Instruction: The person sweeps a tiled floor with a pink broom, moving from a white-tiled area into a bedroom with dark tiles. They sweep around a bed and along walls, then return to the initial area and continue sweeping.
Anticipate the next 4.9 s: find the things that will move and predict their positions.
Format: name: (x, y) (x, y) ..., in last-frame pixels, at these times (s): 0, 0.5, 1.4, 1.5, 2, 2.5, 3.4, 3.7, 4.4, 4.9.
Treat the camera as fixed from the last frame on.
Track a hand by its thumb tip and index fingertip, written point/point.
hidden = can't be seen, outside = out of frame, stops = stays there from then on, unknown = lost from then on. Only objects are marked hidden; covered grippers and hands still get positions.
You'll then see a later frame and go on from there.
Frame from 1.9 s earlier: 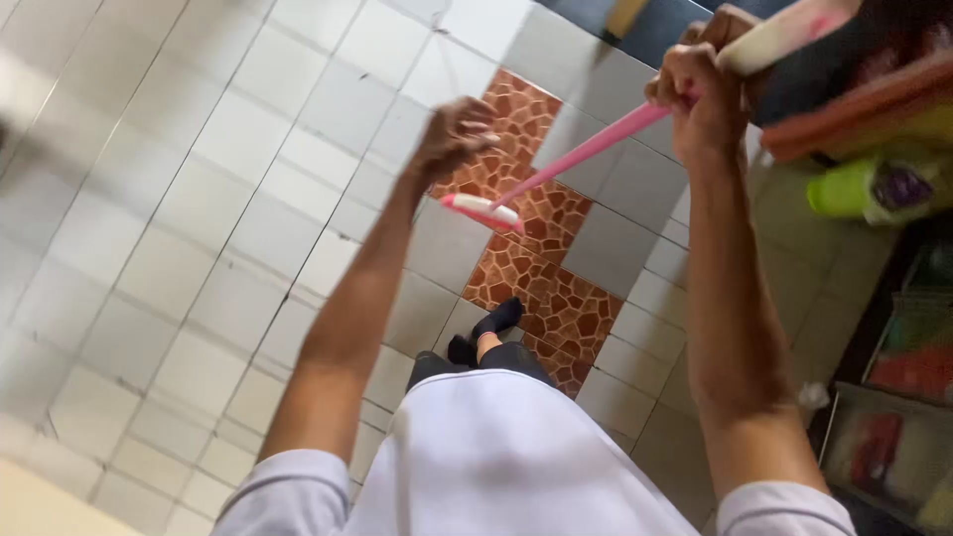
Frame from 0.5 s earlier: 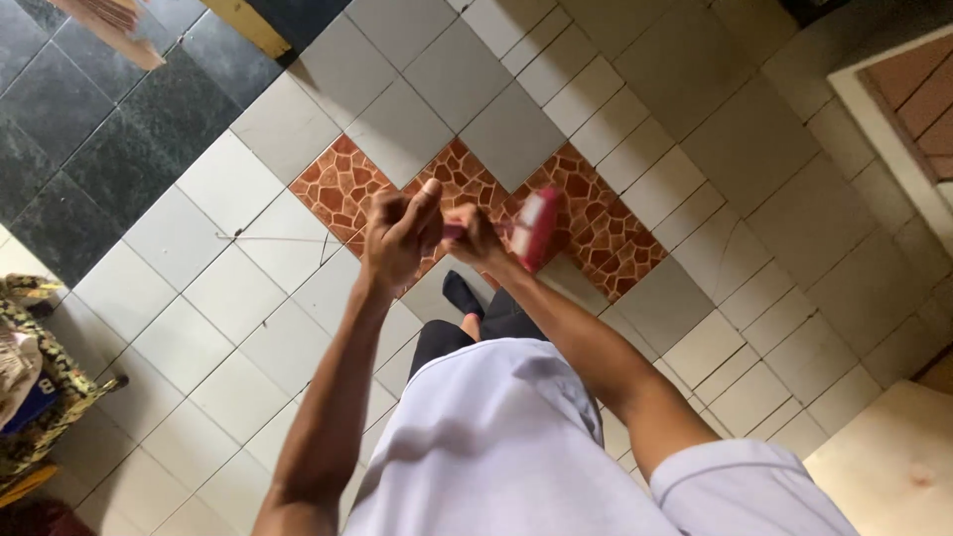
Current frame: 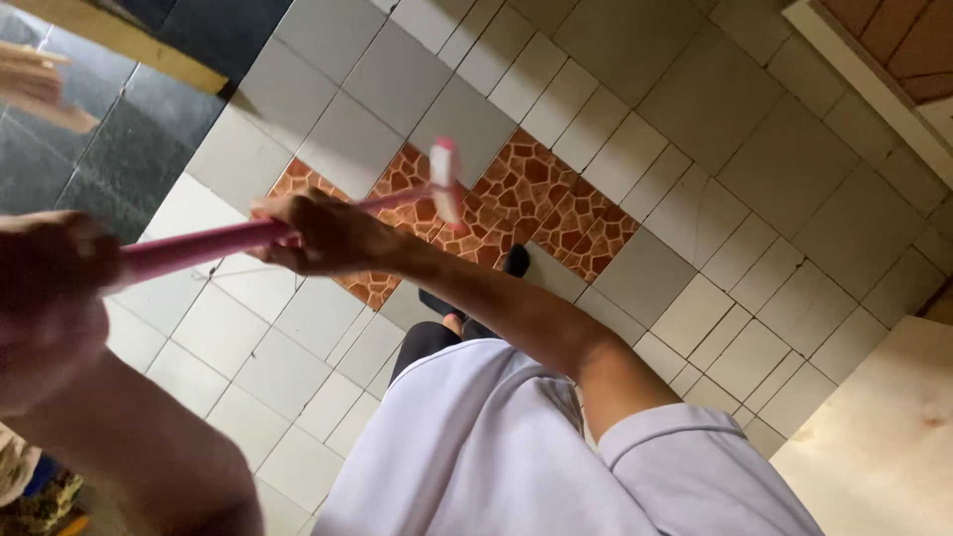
pink broom: (335, 217) (636, 206) (732, 35) (763, 56) outside outside outside outside outside outside
left hand: (47, 262)/(13, 269) (583, 197)/(579, 222) outside outside/(697, 18) outside outside outside outside outside outside
right hand: (268, 243)/(278, 239) (572, 216)/(580, 220) (655, 54)/(662, 66) (685, 82)/(689, 76) outside outside outside outside outside outside

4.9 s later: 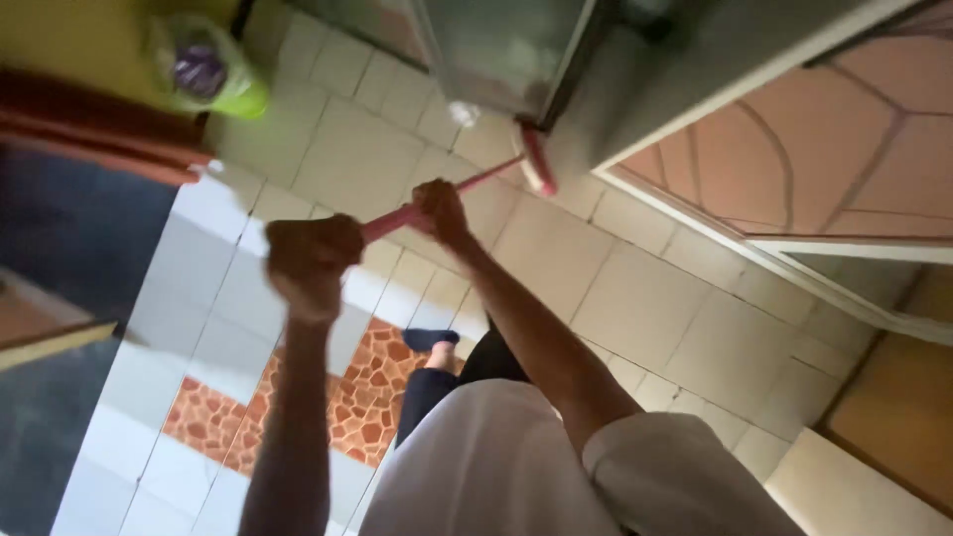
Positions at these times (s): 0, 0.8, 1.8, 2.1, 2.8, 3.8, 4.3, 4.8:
pink broom: (439, 197) (337, 246) (275, 345) (277, 358) (582, 156) (610, 102) (589, 139) (545, 220)
left hand: (329, 256)/(325, 285) (254, 330)/(274, 359) (199, 454)/(219, 470) (82, 515)/(127, 534) (585, 258)/(558, 271) (579, 107)/(572, 152) (559, 150)/(543, 194) (503, 248)/(495, 280)
right hand: (406, 218)/(418, 221) (335, 270)/(351, 265) (284, 366)/(295, 357) (258, 384)/(282, 379) (542, 174)/(548, 179) (564, 111)/(562, 113) (549, 144)/(547, 144) (511, 216)/(510, 219)

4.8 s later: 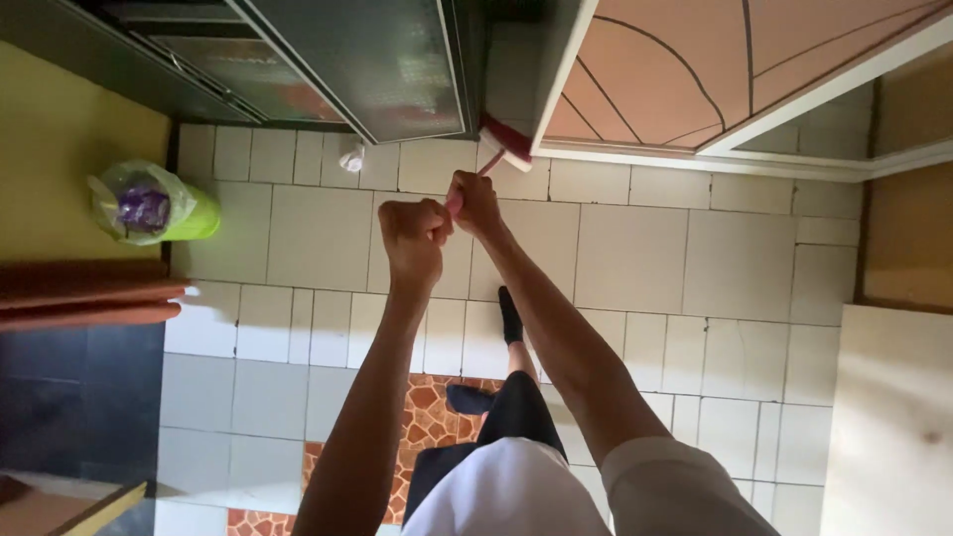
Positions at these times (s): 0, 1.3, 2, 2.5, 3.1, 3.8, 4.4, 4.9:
pink broom: (476, 179) (355, 271) (289, 395) (202, 391) (176, 371) (245, 269) (173, 299) (351, 345)
left hand: (436, 207)/(444, 243) (215, 364)/(256, 363) (213, 456)/(234, 453) outside outside (75, 350)/(101, 353) (165, 288)/(175, 296) (389, 304)/(384, 306)
right hand: (454, 197)/(454, 200) (351, 301)/(348, 285) (314, 413)/(328, 403) (230, 418)/(243, 412) (245, 380)/(250, 372) (293, 295)/(302, 289) (263, 227)/(254, 209) (377, 170)/(374, 155)

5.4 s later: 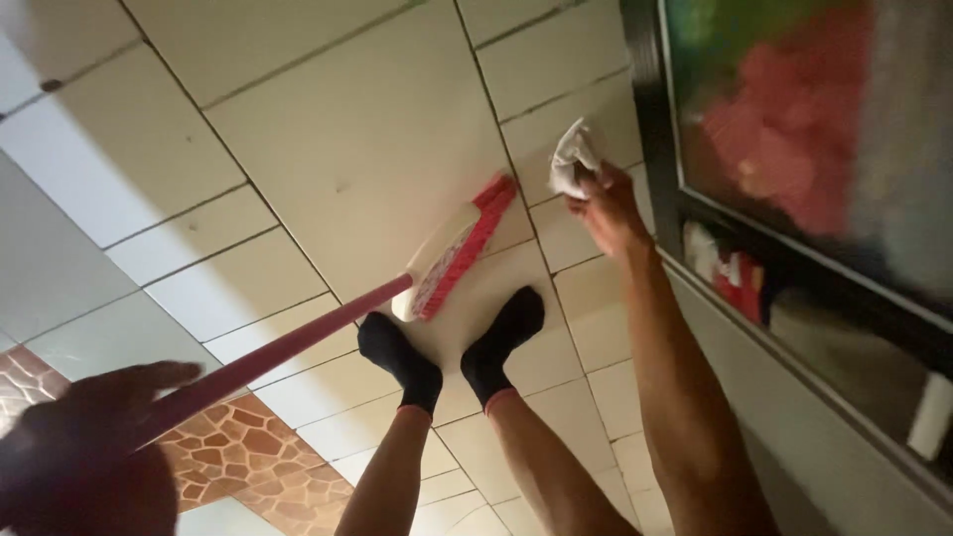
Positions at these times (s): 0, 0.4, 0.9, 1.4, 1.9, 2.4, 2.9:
pink broom: (253, 365) (88, 509) hidden hidden hidden hidden hidden
crumpled white cloth: (573, 159) (559, 181) (732, 299) outside hidden hidden hidden
left hand: (377, 318)/(393, 330) outside unknown
right hand: (568, 165)/(575, 166) (564, 197)/(533, 178) (797, 268)/(641, 229) outside unknown

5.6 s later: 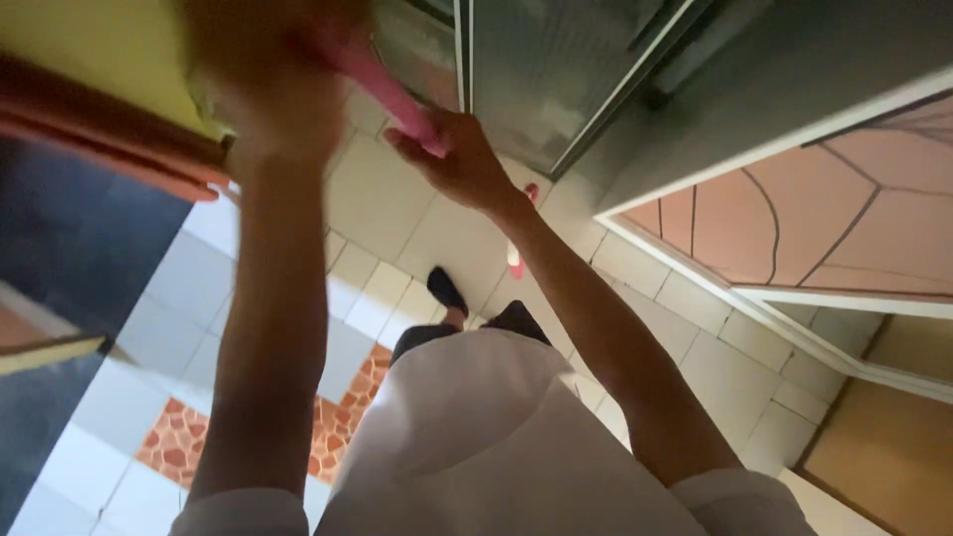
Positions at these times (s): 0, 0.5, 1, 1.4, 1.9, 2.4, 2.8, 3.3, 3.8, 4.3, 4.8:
pink broom: (454, 161) (508, 270) (343, 353) (372, 295) (206, 322) (237, 281) (261, 213) (172, 157) (69, 204) (146, 195) outside
left hand: (334, 20)/(295, 40) (442, 280)/(431, 287) (334, 417)/(329, 440) (235, 370)/(226, 364) (131, 406)/(102, 440) (115, 343)/(125, 352) (171, 253)/(177, 258) outside outside (10, 215)/outside outside
right hand: (389, 136)/(393, 139) (477, 270)/(492, 274) (339, 361)/(349, 359) (386, 304)/(386, 289) (261, 330)/(256, 326) (276, 279)/(283, 279) (304, 225)/(305, 222) (240, 203)/(245, 189) (156, 254)/(162, 252) (223, 237)/(220, 218) (103, 279)/(100, 270)

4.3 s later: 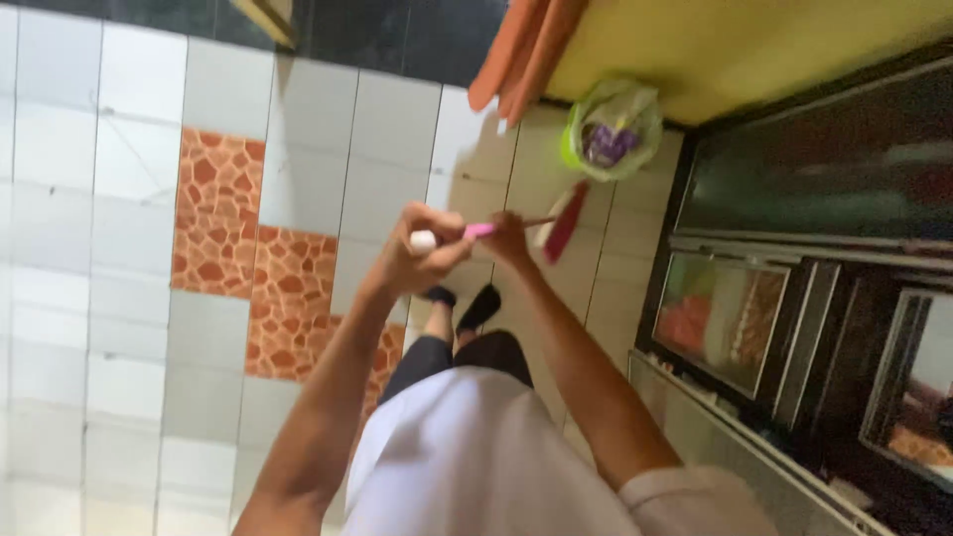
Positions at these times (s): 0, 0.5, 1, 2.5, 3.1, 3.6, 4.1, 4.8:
pink broom: (506, 226) (411, 163) (372, 166) (241, 419) (346, 449) outside (267, 516) outside
left hand: (470, 239)/(434, 258) (370, 206)/(312, 249) (384, 226)/(352, 243) outside outside outside outside outside
right hand: (470, 233)/(488, 226) (396, 192)/(404, 187) (371, 191)/(378, 187) (231, 403)/(230, 403) (338, 399)/(342, 396) (241, 484)/(236, 474) (279, 454)/(294, 448) (14, 481)/(41, 470)

